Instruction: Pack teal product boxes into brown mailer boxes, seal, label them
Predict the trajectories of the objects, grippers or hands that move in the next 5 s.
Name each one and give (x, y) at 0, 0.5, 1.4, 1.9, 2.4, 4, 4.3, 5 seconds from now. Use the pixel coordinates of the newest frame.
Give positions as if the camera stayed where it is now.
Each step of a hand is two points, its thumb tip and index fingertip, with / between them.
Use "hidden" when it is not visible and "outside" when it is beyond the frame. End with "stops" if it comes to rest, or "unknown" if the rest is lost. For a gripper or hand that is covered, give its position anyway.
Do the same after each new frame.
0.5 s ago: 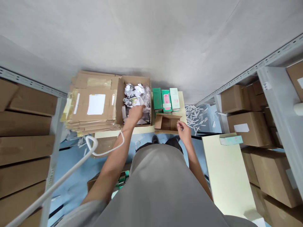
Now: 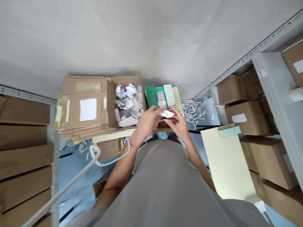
small brown mailer box: (164, 124) (165, 122) (163, 122) (187, 137) (230, 164) (260, 177) (282, 190) (282, 190)
crumpled white packing paper: (167, 114) (172, 121) (199, 142) (199, 142) (199, 142) (199, 142) (199, 142) hidden
light teal product box: (230, 132) (230, 132) (230, 132) (230, 132) (230, 132) hidden (250, 138) (235, 164)
left hand: (159, 115)/(165, 108) (164, 119)/(166, 114) (156, 124)/(160, 119) (179, 132)/(182, 129) (217, 152)/(219, 151) unknown
right hand: (167, 119)/(169, 108) (172, 122)/(172, 118) (175, 124)/(175, 125) (196, 148)/(195, 147) (227, 173)/(223, 171) (241, 180)/(239, 178) (259, 188)/(257, 185) (243, 183)/(250, 176)

